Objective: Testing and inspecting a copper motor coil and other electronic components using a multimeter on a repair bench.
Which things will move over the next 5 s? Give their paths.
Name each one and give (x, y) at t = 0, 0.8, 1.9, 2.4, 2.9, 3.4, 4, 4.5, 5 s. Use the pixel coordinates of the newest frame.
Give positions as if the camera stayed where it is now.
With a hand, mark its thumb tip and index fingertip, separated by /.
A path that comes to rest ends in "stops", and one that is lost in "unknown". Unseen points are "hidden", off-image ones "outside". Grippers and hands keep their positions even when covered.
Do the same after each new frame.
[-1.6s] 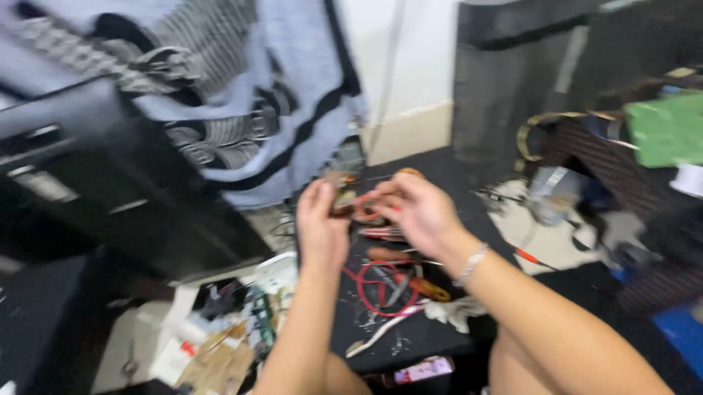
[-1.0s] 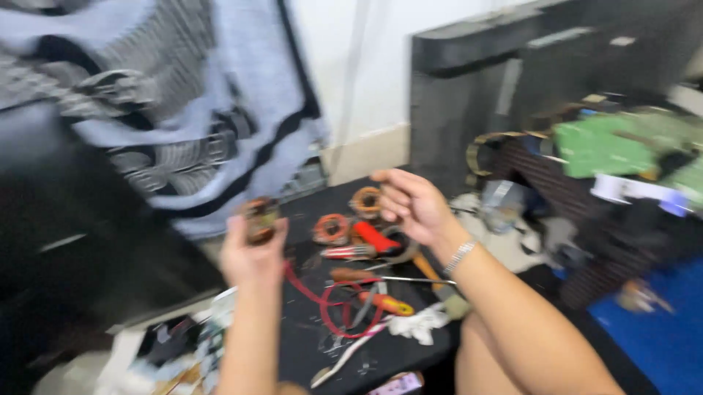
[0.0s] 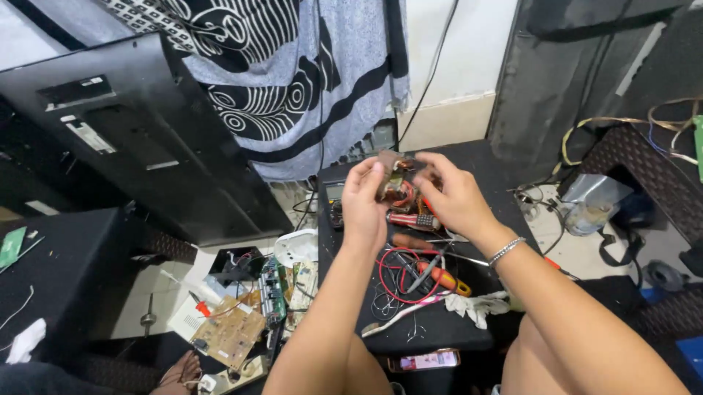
copper-wound motor stator with rusty core: (394, 178) (388, 177) (394, 177) (412, 178) (427, 180) (435, 180) (432, 189) (442, 194) (402, 181)
left hand: (379, 165)/(376, 160) (378, 166)/(365, 154) (394, 170)/(376, 165) (421, 183)/(400, 169) (435, 186)/(416, 181) (441, 205)/(424, 189) (436, 213)/(426, 196) (449, 219)/(422, 148) (417, 198)/(380, 146)
right hand: (420, 182)/(416, 157) (412, 194)/(400, 189) (414, 191)/(400, 184) (414, 196)/(400, 190) (427, 203)/(416, 203) (459, 171)/(451, 160) (436, 189)/(429, 182) (486, 138)/(479, 143) (523, 146)/(524, 158)

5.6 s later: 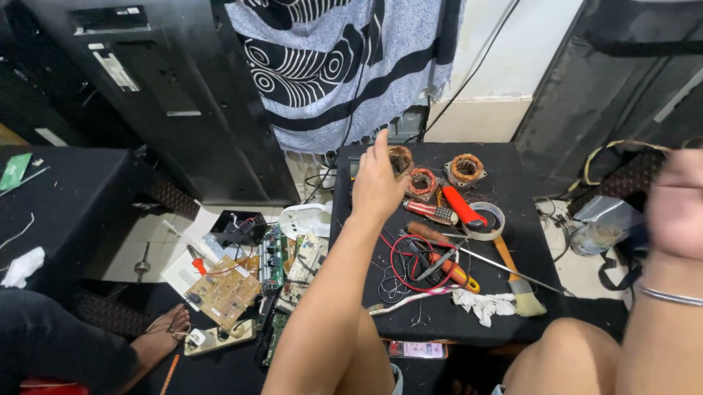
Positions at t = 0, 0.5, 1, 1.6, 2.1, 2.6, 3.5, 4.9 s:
copper-wound motor stator with rusty core: (398, 161) (413, 146) (442, 154) (446, 156) (411, 148) (422, 151) (439, 159) hidden
left hand: (408, 177)/(385, 129) (422, 163)/(402, 123) (443, 164)/(439, 126) (444, 176)/(451, 160) (425, 155)/(408, 158) (433, 151)/(419, 151) (423, 140)/(424, 149) (418, 198)/(411, 197)
right hand: (675, 190)/outside (520, 173)/(522, 167) (463, 173)/(455, 170) (470, 166)/(458, 156) (453, 186)/(446, 180) (437, 177)/(429, 163) (447, 153)/(442, 159) unknown

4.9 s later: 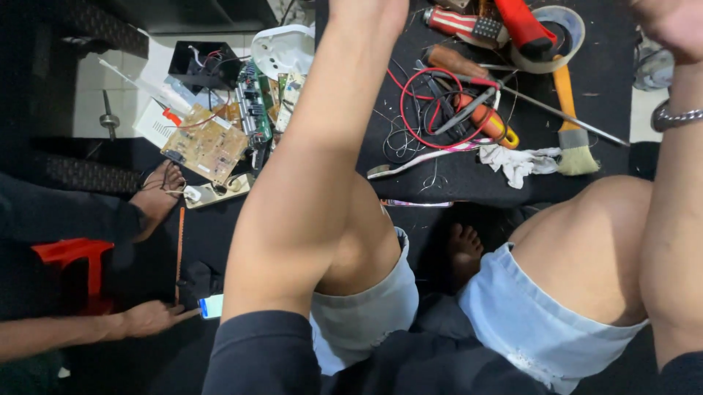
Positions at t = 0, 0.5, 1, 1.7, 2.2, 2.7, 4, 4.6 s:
left hand: outside (445, 9)/(435, 10) outside outside outside outside outside outside

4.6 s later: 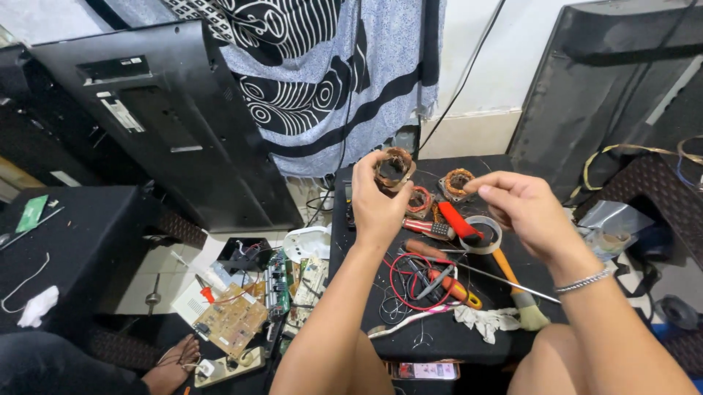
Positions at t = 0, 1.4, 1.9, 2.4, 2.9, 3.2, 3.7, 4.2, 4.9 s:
copper-wound motor stator with rusty core: (393, 169) (413, 168) (426, 173) (417, 172) (426, 178) (426, 177) (427, 171) (432, 171) (414, 162)
left hand: (408, 185)/(385, 157) (419, 186)/(412, 175) (431, 190)/(432, 168) (423, 187)/(420, 179) (429, 197)/(430, 167) (432, 192)/(428, 175) (441, 184)/(421, 176) (448, 185)/(425, 173) (419, 168)/(399, 160)
right hand: (481, 190)/(467, 190) (426, 213)/(423, 184) (444, 184)/(434, 179) (433, 185)/(442, 172) (442, 175)/(441, 180) (435, 176)/(433, 177) (450, 185)/(437, 185) (453, 180)/(448, 192) (453, 189)/(451, 192)

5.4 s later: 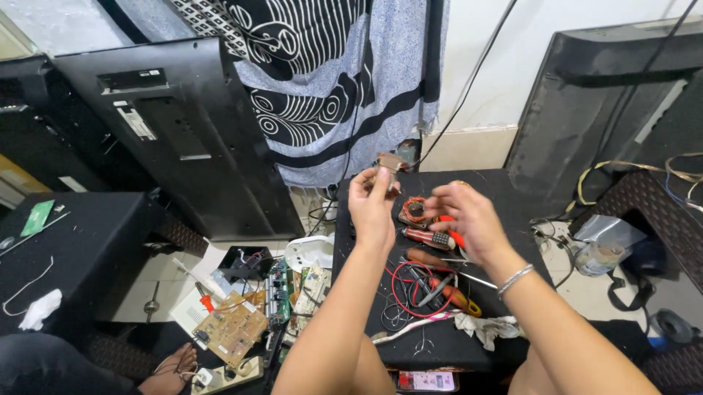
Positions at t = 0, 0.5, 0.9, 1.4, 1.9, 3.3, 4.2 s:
copper-wound motor stator with rusty core: (389, 172) (378, 177) (365, 179) (343, 178) (410, 176) (449, 189) (443, 195)
left hand: (387, 169)/(375, 172) (365, 168)/(361, 173) (339, 172)/(354, 170) (321, 173)/(329, 177) (395, 171)/(386, 167) (466, 213)/(428, 170) (456, 215)/(437, 194)
right hand: (451, 185)/(435, 192) (498, 175)/(487, 179) (598, 170)/(583, 172) (629, 164)/(612, 171) (434, 197)/(433, 179) (453, 204)/(449, 205) (455, 215)/(449, 199)

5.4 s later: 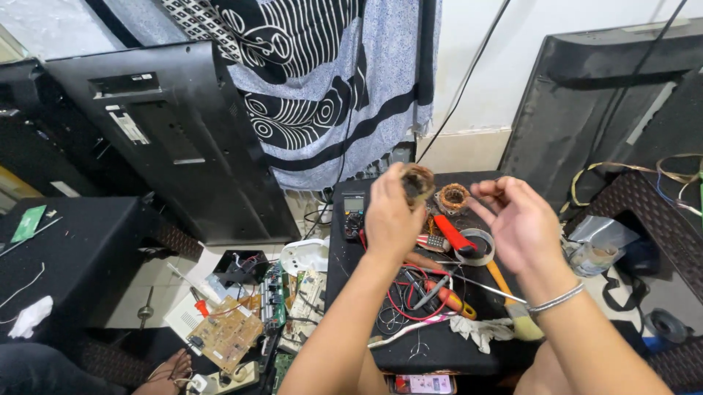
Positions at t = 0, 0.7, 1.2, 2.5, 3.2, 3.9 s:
copper-wound motor stator with rusty core: (415, 184) (359, 177) (381, 173) (424, 189) (432, 188) (419, 182)
left hand: (419, 201)/(401, 163) (368, 196)/(341, 163) (386, 190)/(368, 162) (425, 211)/(425, 199) (447, 205)/(423, 200) (435, 194)/(411, 191)

